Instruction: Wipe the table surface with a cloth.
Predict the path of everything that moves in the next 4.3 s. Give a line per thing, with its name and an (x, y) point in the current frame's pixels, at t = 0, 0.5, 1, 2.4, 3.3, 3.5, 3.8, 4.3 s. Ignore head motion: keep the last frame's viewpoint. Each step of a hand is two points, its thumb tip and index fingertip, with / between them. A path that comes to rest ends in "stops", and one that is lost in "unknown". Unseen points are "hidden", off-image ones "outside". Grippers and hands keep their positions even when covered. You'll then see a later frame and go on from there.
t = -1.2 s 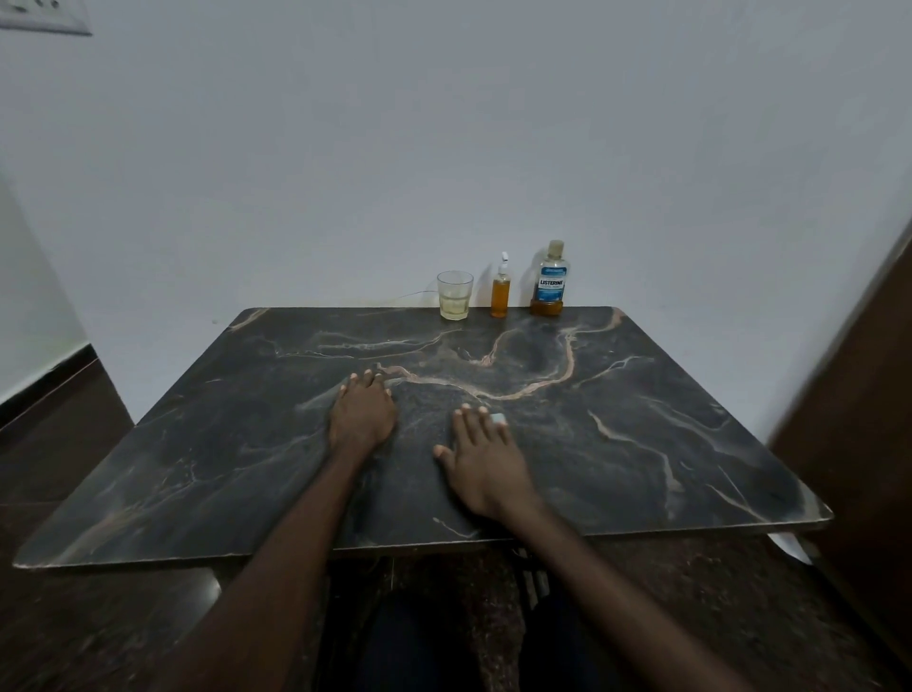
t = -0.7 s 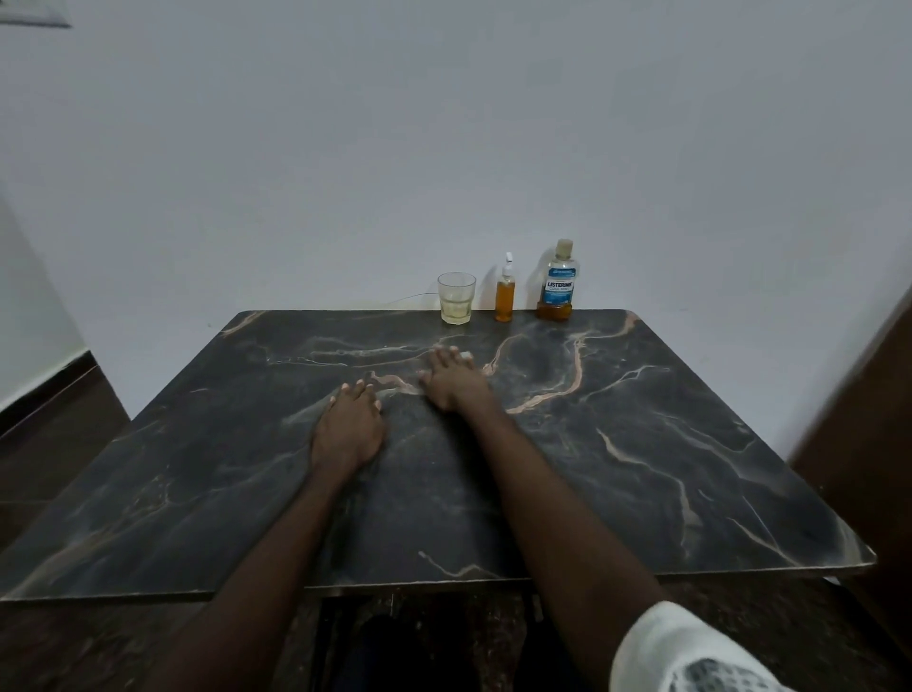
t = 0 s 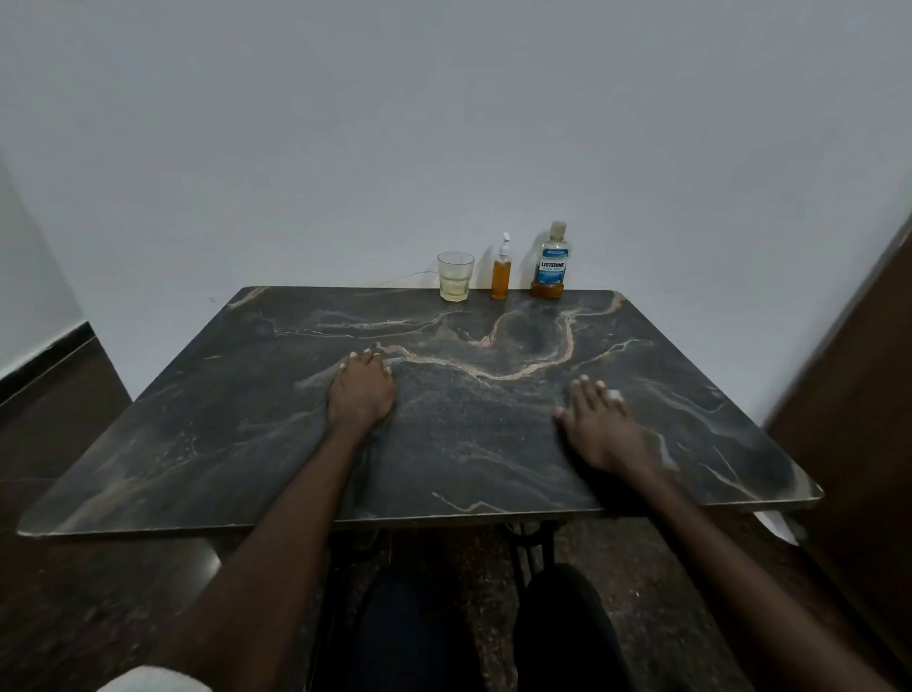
small pale blue cloth: (604, 404) (450, 346) (610, 351) (345, 334) (528, 371) (514, 356) (526, 337) (629, 388)
left hand: (383, 370)/(372, 358) (382, 368)/(375, 349) (391, 368)/(378, 353) (359, 337)/(340, 322) (494, 358)/(491, 355) (424, 357)/(407, 340) stops
right hand: (563, 405)/(580, 382) (418, 353)/(430, 335) (593, 354)/(603, 339) (503, 396)/(498, 376) (534, 372)/(542, 353) (485, 370)/(495, 358) (503, 354)/(513, 334) (604, 400)/(618, 398)

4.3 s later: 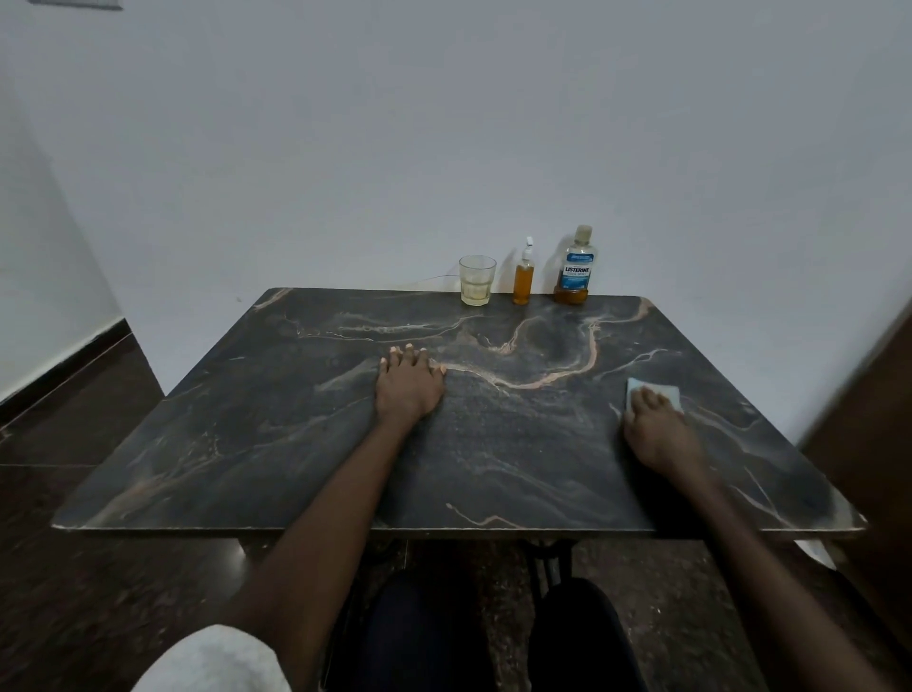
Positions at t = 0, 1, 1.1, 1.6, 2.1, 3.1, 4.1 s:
small pale blue cloth: (654, 401) (625, 381) (606, 395) (440, 361) (610, 347) (455, 363) (489, 388)
left hand: (439, 366)/(420, 347) (437, 364)/(422, 353) (435, 364)/(421, 357) (408, 339)/(414, 360) (419, 359)/(418, 361) (424, 348)/(420, 368) (476, 382)/(478, 387)
right hand: (627, 413)/(642, 411) (602, 393)/(613, 380) (583, 409)/(592, 394) (418, 388)/(427, 358) (596, 360)/(600, 353) (435, 387)/(444, 365) (507, 399)/(498, 396)

